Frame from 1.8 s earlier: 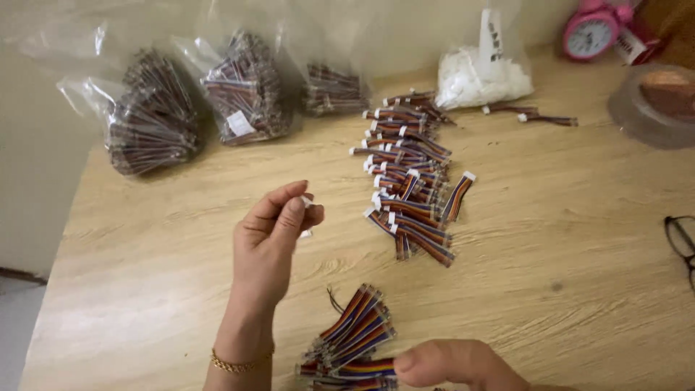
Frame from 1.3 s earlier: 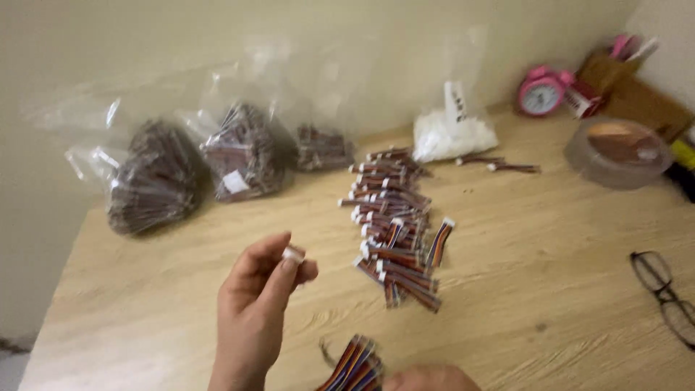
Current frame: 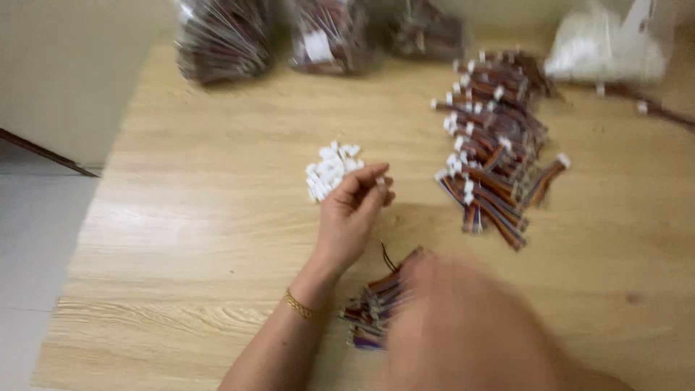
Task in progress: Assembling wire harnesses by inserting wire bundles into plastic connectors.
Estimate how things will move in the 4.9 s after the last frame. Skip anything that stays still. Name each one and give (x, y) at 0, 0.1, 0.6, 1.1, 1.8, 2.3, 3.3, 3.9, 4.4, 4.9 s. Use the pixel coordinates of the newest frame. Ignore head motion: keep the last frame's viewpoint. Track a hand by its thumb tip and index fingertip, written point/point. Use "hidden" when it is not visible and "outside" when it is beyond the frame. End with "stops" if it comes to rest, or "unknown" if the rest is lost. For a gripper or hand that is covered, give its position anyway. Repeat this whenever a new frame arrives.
multicolored ribbon wire bundle: hidden hidden hidden (411, 183) (411, 184) (407, 188) (399, 194) stops
left hand: (383, 188)/(384, 166) (374, 176)/(375, 160) (371, 181)/(375, 170) (378, 184)/(382, 158) (370, 181)/(375, 160) (343, 163)/(346, 150) (372, 184)/(383, 166) (375, 183)/(386, 166) (377, 185)/(386, 168) (381, 188)/(387, 171)
right hand: (415, 330)/(412, 319) outside/(424, 366) (465, 362)/(447, 315) (407, 183)/(402, 186) (412, 186)/(406, 187) (528, 283)/(500, 256) (403, 196)/(400, 201) (403, 193)/(399, 198) (404, 192)/(401, 199) (408, 192)/(405, 197)

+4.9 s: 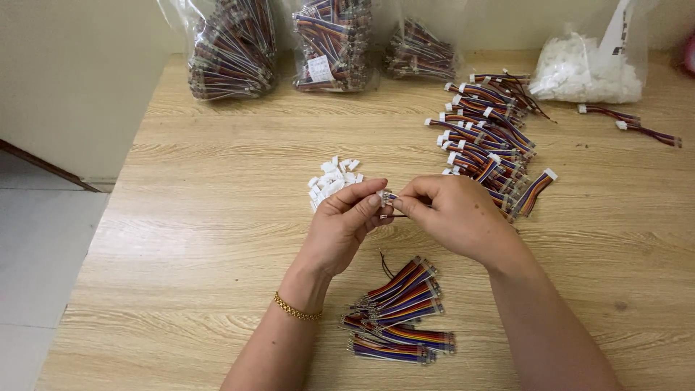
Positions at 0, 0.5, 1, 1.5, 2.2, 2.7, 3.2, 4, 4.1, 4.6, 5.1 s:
right hand: (402, 202)/(399, 207) (401, 202)/(398, 207) (405, 202)/(402, 208) (411, 203)/(408, 208) (409, 204)/(410, 213) (412, 207)/(413, 216) (406, 205)/(409, 210) (402, 205)/(409, 208) (403, 206)/(408, 211) (408, 202)/(411, 207) (401, 204)/(409, 215)

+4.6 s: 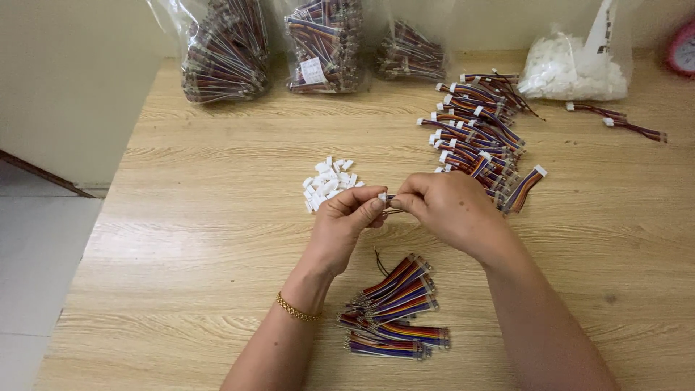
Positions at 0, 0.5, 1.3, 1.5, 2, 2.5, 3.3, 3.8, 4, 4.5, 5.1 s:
small white plastic connector: (382, 198) (381, 196) (385, 202) (378, 194) (372, 182) (372, 179) (374, 188) (370, 187) (371, 188) (374, 192) (376, 194)
multicolored ribbon wire bundle: (394, 201) (393, 202) (394, 206) (386, 200) (402, 190) (400, 188) (395, 194) (389, 193) (390, 192) (393, 193) (396, 194)
left hand: (381, 201)/(383, 189) (382, 201)/(383, 189) (387, 204)/(388, 193) (379, 198)/(379, 188) (374, 194)/(379, 196) (374, 191)/(377, 195) (363, 186)/(365, 169) (365, 189)/(372, 179) (367, 190)/(373, 179) (369, 195)/(377, 183) (372, 196)/(379, 184)
right hand: (402, 199)/(405, 204) (395, 201)/(403, 213) (394, 201)/(394, 209) (389, 199)/(387, 208) (402, 196)/(402, 200) (399, 198)/(396, 181) (393, 195)/(390, 203) (380, 225)/(384, 230) (389, 202)/(394, 209) (398, 196)/(400, 204) (395, 199)/(402, 208)

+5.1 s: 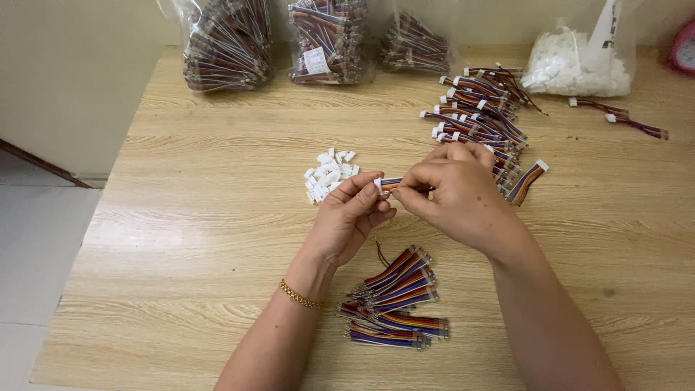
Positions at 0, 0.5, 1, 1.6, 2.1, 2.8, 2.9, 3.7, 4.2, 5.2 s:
right hand: (397, 189)/(404, 198) (401, 186)/(409, 195) (402, 189)/(407, 196) (399, 187)/(407, 191) (398, 188)/(402, 194) (394, 185)/(398, 189) stops

